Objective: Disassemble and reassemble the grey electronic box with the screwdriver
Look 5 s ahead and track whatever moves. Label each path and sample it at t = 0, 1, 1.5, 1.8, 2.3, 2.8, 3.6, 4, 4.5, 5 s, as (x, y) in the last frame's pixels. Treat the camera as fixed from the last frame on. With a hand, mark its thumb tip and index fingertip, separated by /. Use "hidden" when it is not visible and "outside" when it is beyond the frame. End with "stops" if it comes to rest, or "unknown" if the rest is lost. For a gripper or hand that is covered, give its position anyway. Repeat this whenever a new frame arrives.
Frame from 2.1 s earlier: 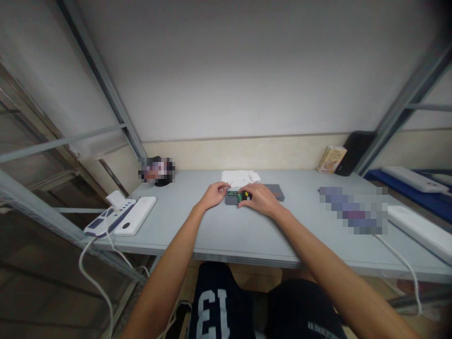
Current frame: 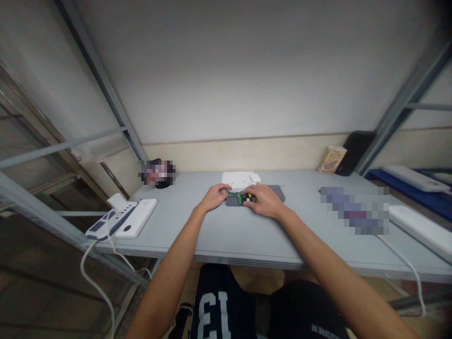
black and yellow screwdriver: (253, 198) (260, 187) (263, 182) (266, 180) (264, 179) (259, 182) (258, 181) (260, 178) (265, 177) (265, 176)
left hand: (227, 194)/(232, 190) (238, 197)/(241, 190) (244, 205)/(244, 191) (245, 205)/(244, 191) (238, 190)/(238, 185) (236, 189)/(237, 190) (238, 191)/(239, 193) (243, 195)/(242, 190) (247, 208)/(244, 190) (247, 208)/(246, 192)

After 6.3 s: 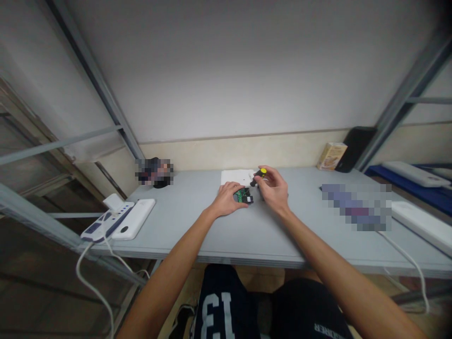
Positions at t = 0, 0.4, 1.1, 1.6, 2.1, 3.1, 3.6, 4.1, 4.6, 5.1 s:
black and yellow screwdriver: (256, 180) (247, 176) (249, 176) (249, 176) (252, 176) (250, 179) (250, 178) (254, 178) (252, 178) (250, 178)
left hand: (248, 207)/(246, 189) (248, 206)/(245, 191) (249, 205)/(247, 191) (248, 204)/(244, 190) (248, 206)/(246, 192) (249, 206)/(243, 199) (249, 206)/(242, 200) (249, 206)/(243, 199) (249, 206)/(244, 194) (249, 207)/(247, 190)
right hand: (255, 178)/(259, 168) (245, 172)/(246, 165) (248, 167)/(249, 165) (252, 162)/(246, 162) (260, 161)/(254, 160) (258, 161)/(249, 164) (257, 163)/(251, 163) (262, 160)/(254, 163) (260, 161)/(254, 163) (254, 163)/(250, 165)

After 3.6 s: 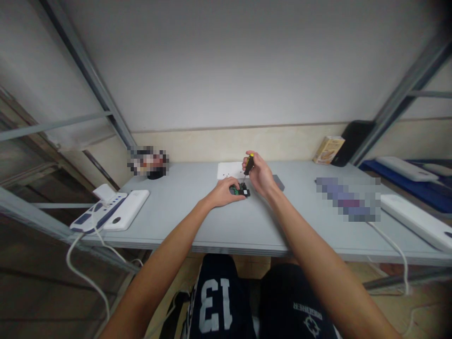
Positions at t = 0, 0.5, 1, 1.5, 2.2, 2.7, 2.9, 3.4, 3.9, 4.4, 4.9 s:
left hand: (245, 198)/(238, 192) (245, 198)/(240, 191) (245, 198)/(241, 186) (245, 199)/(243, 183) (246, 198)/(243, 184) (246, 198)/(242, 189) (246, 198)/(241, 189) (245, 197)/(240, 186) (246, 197)/(241, 190) (246, 197)/(240, 191) (247, 198)/(245, 191)
right hand: (255, 154)/(249, 154) (261, 151)/(252, 154) (258, 152)/(252, 154) (252, 154)/(248, 157) (248, 161)/(250, 162) (256, 159)/(258, 162) (262, 151)/(255, 158) (261, 151)/(254, 156) (258, 153)/(253, 155) (255, 154)/(253, 159) (261, 157)/(260, 158)

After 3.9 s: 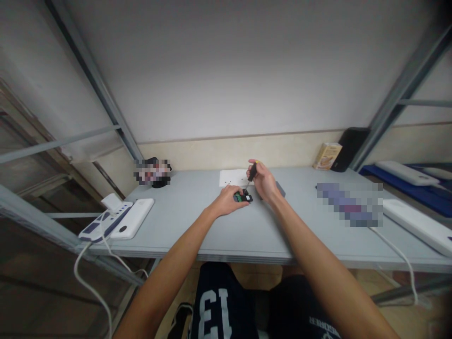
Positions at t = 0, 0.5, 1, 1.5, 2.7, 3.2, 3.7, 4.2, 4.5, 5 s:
left hand: (248, 204)/(243, 197) (247, 203)/(242, 197) (249, 205)/(246, 198) (232, 186)/(231, 183) (231, 187)/(233, 189) (232, 188)/(233, 189) (233, 188)/(234, 190) (225, 181)/(228, 189) (227, 181)/(229, 192) (229, 182)/(231, 193)
right hand: (257, 161)/(253, 163) (255, 162)/(254, 167) (261, 165)/(261, 165) (264, 161)/(260, 166) (257, 163)/(254, 166) (257, 163)/(254, 166) (255, 164)/(253, 166) (253, 165)/(251, 167) (249, 167)/(248, 169) (249, 168)/(247, 170)

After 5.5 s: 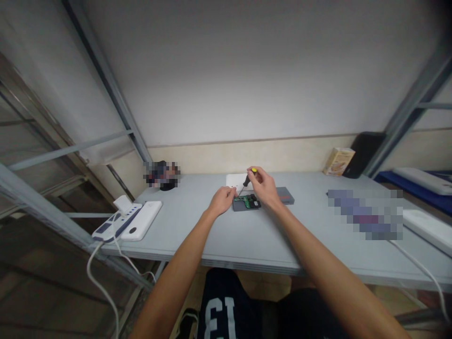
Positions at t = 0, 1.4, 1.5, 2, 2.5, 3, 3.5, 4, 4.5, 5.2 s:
right hand: (248, 172)/(247, 172) (239, 165)/(239, 164) (243, 163)/(239, 163) (247, 162)/(241, 165) (248, 161)/(244, 166) (249, 162)/(247, 167) (244, 165)/(244, 166) (241, 167)/(242, 168) (243, 166)/(245, 167) (249, 162)/(244, 166)

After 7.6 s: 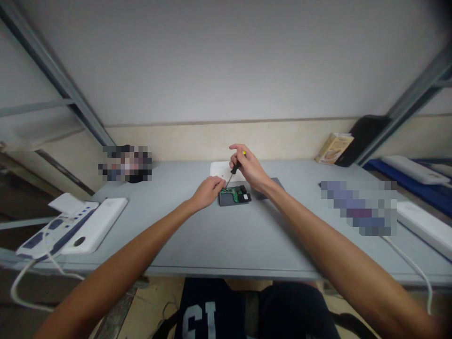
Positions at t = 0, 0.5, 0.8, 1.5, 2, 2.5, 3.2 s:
black and yellow screwdriver: (235, 168) (238, 171) (238, 168) (239, 170) (279, 150) (272, 179) (243, 185)
grey box lid with red lettering: (269, 187) (269, 187) (269, 187) (269, 187) (269, 187) (264, 186) (237, 191)
left hand: (226, 182)/(225, 191) (227, 186)/(226, 190) (228, 205)/(231, 187) (226, 205)/(227, 189) (226, 204)/(231, 188) (227, 204)/(232, 188) (230, 210)/(231, 179)
right hand: (237, 148)/(232, 150) (236, 160)/(239, 165) (245, 153)/(233, 155) (237, 158)/(239, 167) (273, 140)/(267, 141) (267, 195)/(255, 180) (239, 205)/(233, 189)

